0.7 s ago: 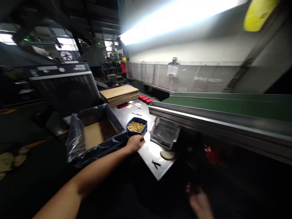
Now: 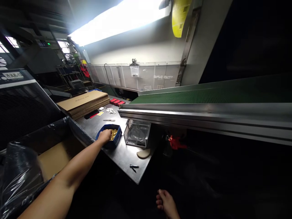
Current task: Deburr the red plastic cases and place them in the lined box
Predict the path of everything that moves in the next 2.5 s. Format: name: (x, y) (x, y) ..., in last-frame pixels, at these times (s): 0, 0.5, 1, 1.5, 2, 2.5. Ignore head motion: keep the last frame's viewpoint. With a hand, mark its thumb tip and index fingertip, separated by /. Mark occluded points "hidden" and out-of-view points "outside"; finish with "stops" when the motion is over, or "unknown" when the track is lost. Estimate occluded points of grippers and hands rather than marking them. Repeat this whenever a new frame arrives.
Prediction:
small brass insert: hidden (142, 180) (138, 197) (142, 197) (141, 201) (141, 205)
left hand: (115, 133)/(113, 134) (141, 180)/(140, 184) (141, 204)/(140, 204) (140, 196)/(134, 192) (137, 205)/(134, 204) (141, 216)/(140, 213)
right hand: (159, 188)/(158, 193) (145, 181)/(142, 175) (141, 199)/(139, 200) (146, 194)/(146, 193) (141, 202)/(140, 200) (143, 205)/(142, 202)

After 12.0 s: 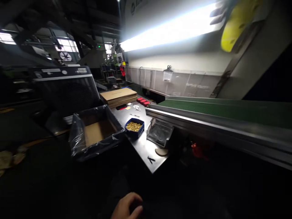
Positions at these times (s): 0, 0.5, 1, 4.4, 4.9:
red plastic case with black rim: hidden (141, 178) (130, 175) (138, 197) (139, 193)
left hand: (142, 208)/(142, 205) (131, 162)/(149, 172) (116, 164)/(134, 164) (128, 173)/(144, 177) (131, 173)/(147, 175)

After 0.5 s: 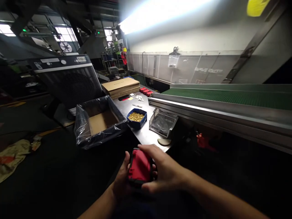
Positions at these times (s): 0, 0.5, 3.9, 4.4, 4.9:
beige half-round deburring pad: (164, 142) (164, 142) hidden hidden (166, 169)
red plastic case with black rim: (140, 167) (129, 164) (138, 184) (139, 181) (137, 172)
left hand: (130, 151)/(149, 161) (115, 154)/(134, 153) (128, 162)/(145, 165) (130, 162)/(147, 164) (139, 187)/(143, 159)
right hand: (147, 190)/(140, 146) (162, 140)/(166, 143) unknown

